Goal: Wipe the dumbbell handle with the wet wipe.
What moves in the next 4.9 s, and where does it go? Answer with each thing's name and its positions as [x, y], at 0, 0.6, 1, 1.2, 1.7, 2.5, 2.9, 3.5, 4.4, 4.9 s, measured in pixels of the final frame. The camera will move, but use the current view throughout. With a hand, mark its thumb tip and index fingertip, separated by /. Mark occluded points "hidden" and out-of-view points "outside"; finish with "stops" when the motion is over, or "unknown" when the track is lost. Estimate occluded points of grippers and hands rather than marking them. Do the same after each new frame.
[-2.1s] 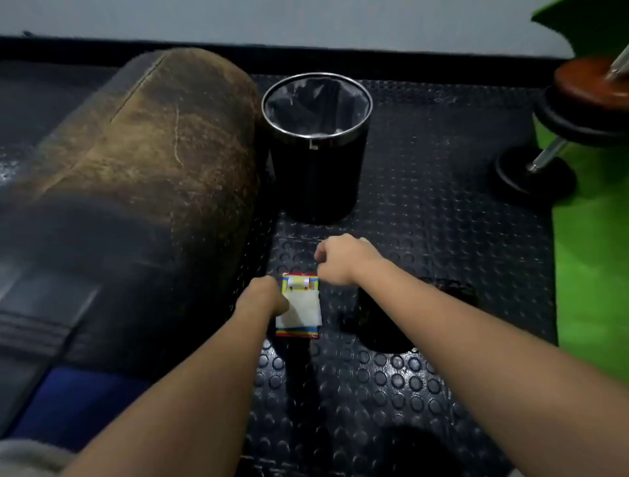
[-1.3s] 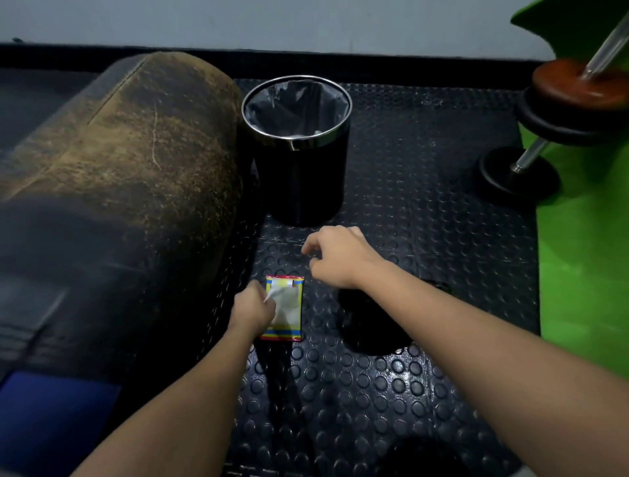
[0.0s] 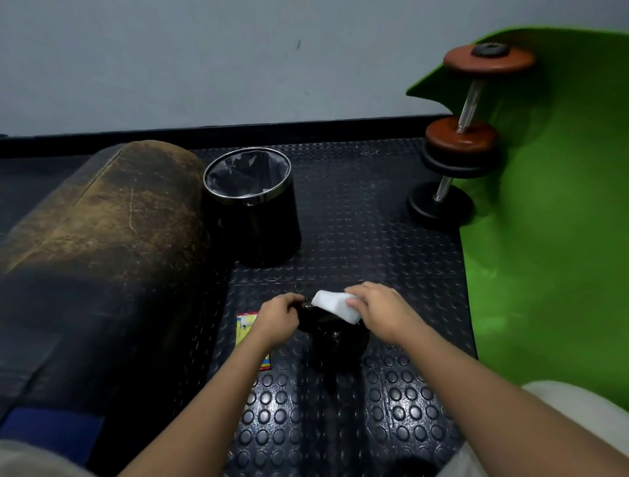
white wet wipe: [336, 305] [355, 294] [340, 296] [362, 299] [368, 300] [357, 300] [358, 301] [368, 301] [340, 298] [367, 290]
left hand: [289, 305]/[303, 295] [302, 311]/[304, 296] stops
right hand: [351, 296]/[346, 293] [369, 290]/[365, 301] [352, 289]/[350, 307] [377, 290]/[369, 304] [382, 292]/[374, 310] [373, 302]/[367, 291] [371, 303]/[365, 292] [382, 293]/[372, 290] [353, 296]/[344, 293] [385, 295]/[373, 298]

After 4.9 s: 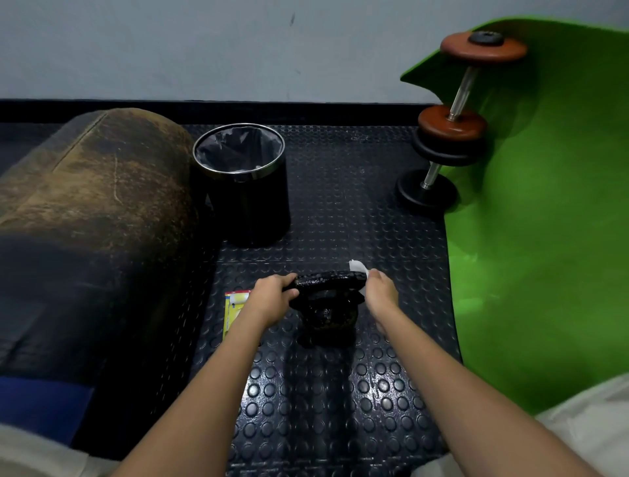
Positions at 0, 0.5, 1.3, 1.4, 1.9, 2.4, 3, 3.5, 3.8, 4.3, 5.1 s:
white wet wipe: [359, 269] [364, 279] [361, 270] [355, 268] [367, 287] [365, 284] [366, 284] [363, 278] [368, 288] [368, 285] [360, 275]
right hand: [376, 273]/[363, 277] [376, 277]/[361, 277] [377, 274]/[363, 276] [372, 270]/[357, 271] [375, 290]/[361, 293] [377, 280]/[362, 278] [378, 280]/[366, 278] [378, 277]/[366, 270] [374, 285]/[357, 285] [376, 281]/[364, 283] [370, 275]/[357, 278]

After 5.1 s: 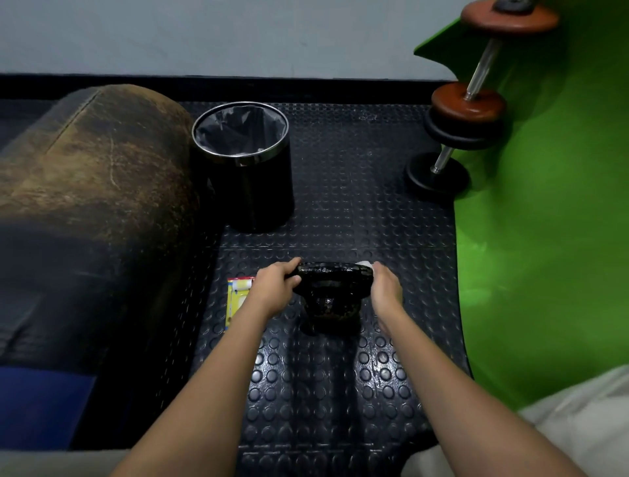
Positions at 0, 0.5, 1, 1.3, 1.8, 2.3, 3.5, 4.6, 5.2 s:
white wet wipe: [366, 266] [372, 281] [368, 275] [373, 271] [375, 285] [367, 272] [365, 278] [352, 274] [340, 273]
right hand: [376, 265]/[362, 269] [378, 277]/[369, 287] [383, 273]/[371, 269] [380, 273]/[367, 279] [382, 279]/[372, 294] [380, 270]/[367, 274] [380, 274]/[373, 266] [366, 270]/[358, 261] [351, 263]/[338, 264]

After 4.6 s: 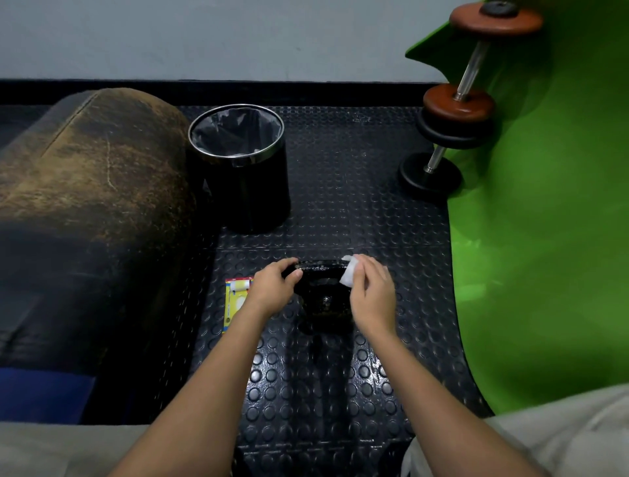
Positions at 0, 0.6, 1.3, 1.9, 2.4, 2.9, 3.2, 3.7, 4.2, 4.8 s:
white wet wipe: [349, 270] [337, 270] [348, 272] [355, 273] [358, 275] [351, 271] [362, 269] [365, 263] stops
right hand: [363, 266]/[354, 257] [349, 260]/[335, 261] [361, 266]/[353, 259] [374, 264]/[364, 264] [373, 269]/[365, 260] [363, 266]/[357, 255] [376, 260]/[360, 268] [381, 265]/[366, 264] stops

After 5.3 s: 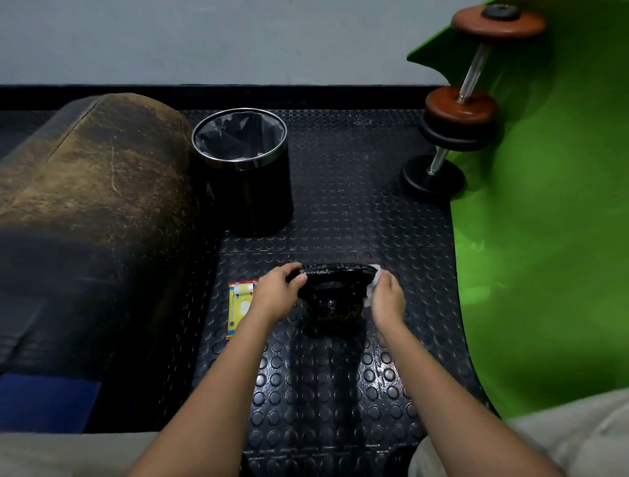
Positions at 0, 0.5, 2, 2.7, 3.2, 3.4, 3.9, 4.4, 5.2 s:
white wet wipe: [374, 283] [369, 275] [363, 265] [355, 267] [375, 270] [373, 266] [363, 277] [363, 272] [369, 276]
right hand: [387, 273]/[370, 276] [378, 268]/[367, 262] [374, 261]/[362, 274] [366, 261]/[351, 268] [386, 273]/[376, 270] [374, 273]/[369, 264] [374, 279]/[365, 267] [375, 259]/[363, 271] [384, 254]/[379, 280]

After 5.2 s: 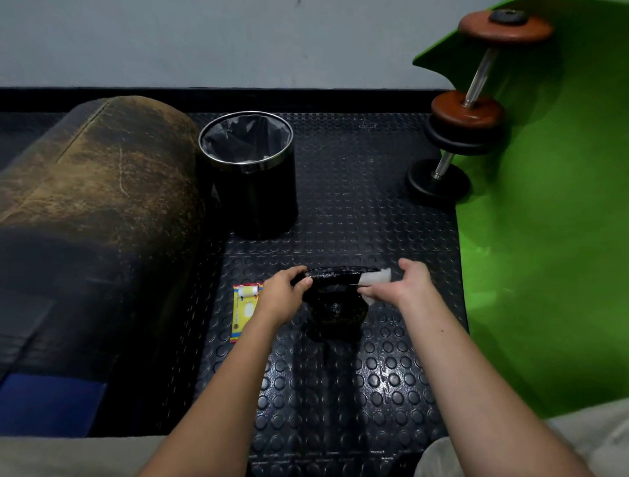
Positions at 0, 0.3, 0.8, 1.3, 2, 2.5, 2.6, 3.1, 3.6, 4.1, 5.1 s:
white wet wipe: [374, 279] [371, 273] [374, 277] [375, 289] [377, 269] [375, 278] [370, 268] [367, 270] [363, 275] [344, 278] [360, 275]
right hand: [390, 258]/[384, 284] [385, 250]/[381, 267] [388, 246]/[371, 263] [387, 257]/[372, 264] [383, 265]/[367, 271] [382, 266]/[366, 270] [379, 263]/[367, 273] [374, 260]/[372, 281] [371, 260]/[360, 277] [352, 257]/[337, 266] [376, 258]/[363, 271]

